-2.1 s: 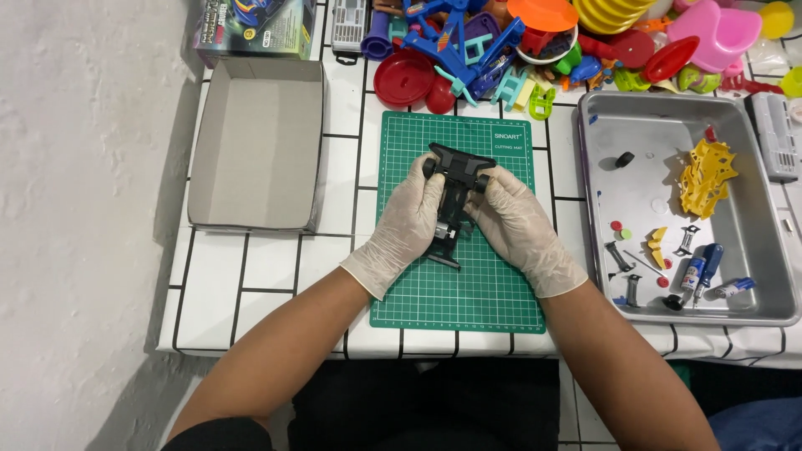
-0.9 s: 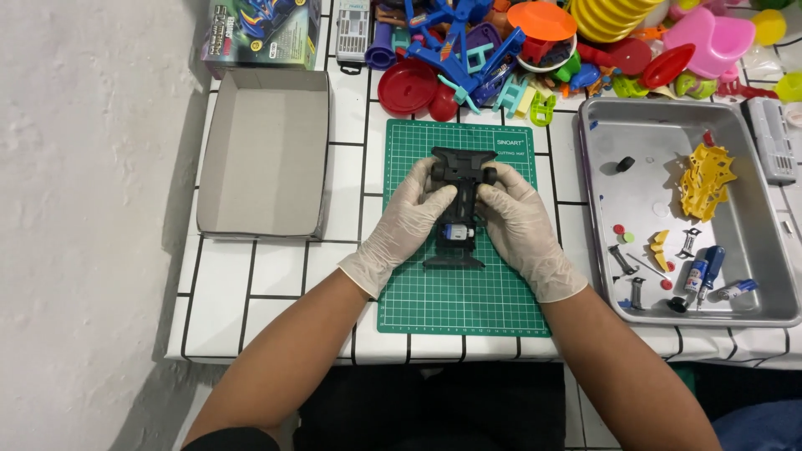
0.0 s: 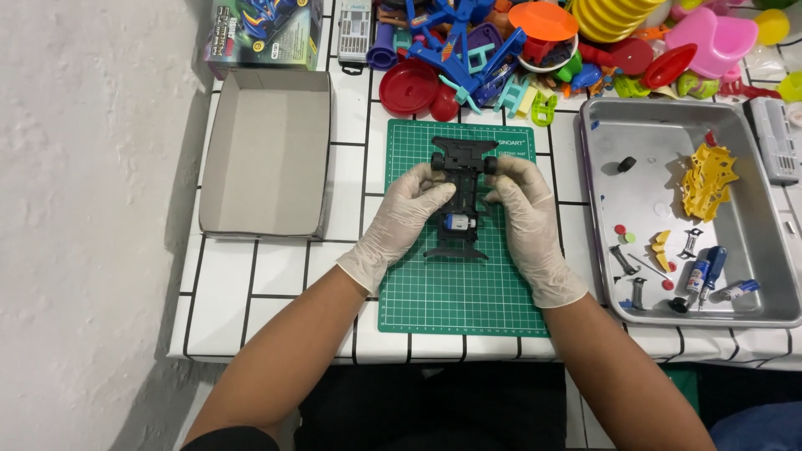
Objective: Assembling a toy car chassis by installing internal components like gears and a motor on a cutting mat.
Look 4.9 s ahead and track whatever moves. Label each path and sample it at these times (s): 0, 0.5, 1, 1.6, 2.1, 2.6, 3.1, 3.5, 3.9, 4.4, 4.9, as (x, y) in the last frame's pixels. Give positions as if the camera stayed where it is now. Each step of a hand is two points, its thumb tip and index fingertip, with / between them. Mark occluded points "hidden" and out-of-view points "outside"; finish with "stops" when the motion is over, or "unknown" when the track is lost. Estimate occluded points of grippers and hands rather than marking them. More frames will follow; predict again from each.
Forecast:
black toy car chassis: (460, 198) (466, 213) (467, 214) (464, 210) (463, 209) (460, 201) (460, 199) (459, 203) (459, 203) (459, 202) (457, 193)
left hand: (462, 186)/(457, 174) (473, 205)/(464, 192) (475, 205)/(465, 194) (468, 197)/(460, 189) (466, 195)/(458, 187) (464, 188)/(458, 180) (464, 185)/(458, 177) (467, 191)/(459, 181) (468, 190)/(459, 181) (466, 191)/(459, 181) (454, 181)/(448, 169)
right hand: (498, 176)/(496, 159) (476, 202)/(488, 156) (482, 196)/(485, 159) (487, 194)/(482, 174) (483, 195)/(477, 179) (503, 189)/(498, 166) (485, 199)/(472, 172) (466, 208)/(456, 179) (466, 206)/(459, 176) (468, 203)/(460, 175) (517, 186)/(515, 150)

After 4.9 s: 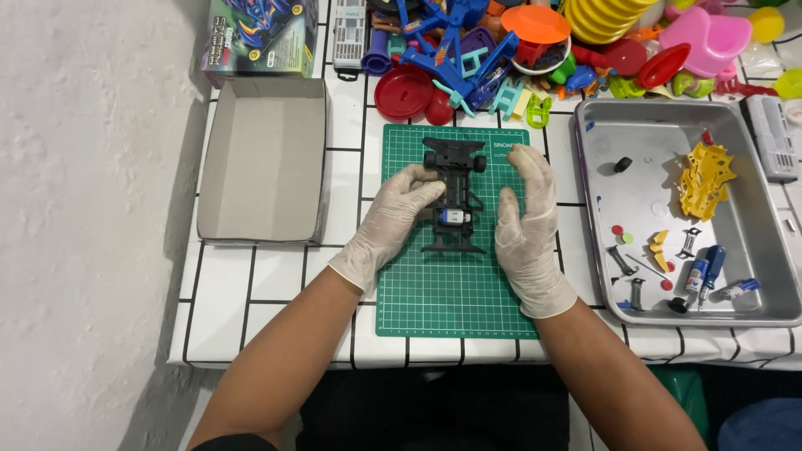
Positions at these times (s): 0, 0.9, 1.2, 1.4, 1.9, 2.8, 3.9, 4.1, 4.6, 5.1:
black toy car chassis: (454, 195) (428, 168) (431, 165) (440, 159) (465, 201) (463, 245) (480, 234) stops
small light green gear: (627, 238) (627, 238) (627, 238) (627, 238) (627, 238) (627, 238) (627, 238) (631, 234) (623, 262) (525, 261)
left hand: (450, 184)/(445, 172) (423, 160)/(415, 149) (422, 159)/(418, 147) (427, 159)/(425, 141) (417, 166)/(456, 174) (475, 257)/(468, 188) (448, 263)/(468, 204) (450, 265)/(468, 204) (517, 269)/(528, 243) (518, 264)/(521, 256)
right hand: (513, 188)/(509, 153) (485, 192)/(479, 218) (477, 191)/(467, 208) (499, 180)/(485, 191) (519, 164)/(506, 190) (493, 207)/(488, 231) (633, 241)/(633, 227) (628, 239)/(629, 228) (620, 274)/(613, 253) (513, 272)/(517, 254)

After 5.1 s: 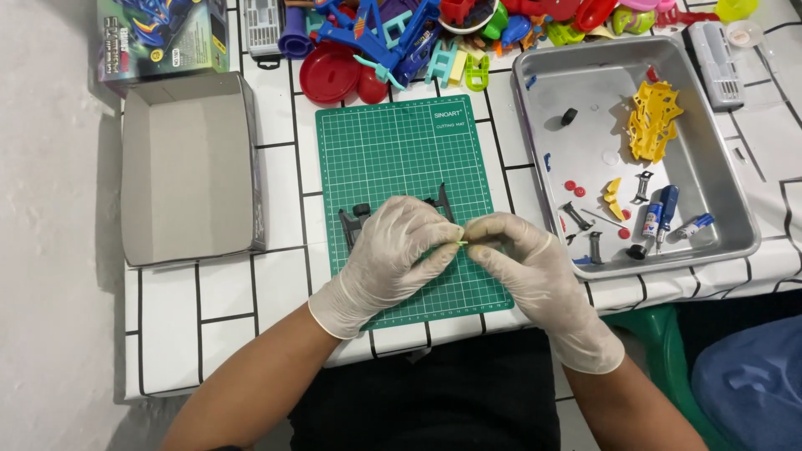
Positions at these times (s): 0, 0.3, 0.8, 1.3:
small light green gear: (461, 243) (427, 206) (407, 192) (387, 185)
left hand: (459, 245)/(462, 236) (421, 205)/(422, 209) (402, 193)/(401, 194) (388, 181)/(378, 190)
right hand: (459, 253)/(461, 234) (613, 214)/(618, 216) (607, 213)/(623, 224) (614, 150)/(615, 133)

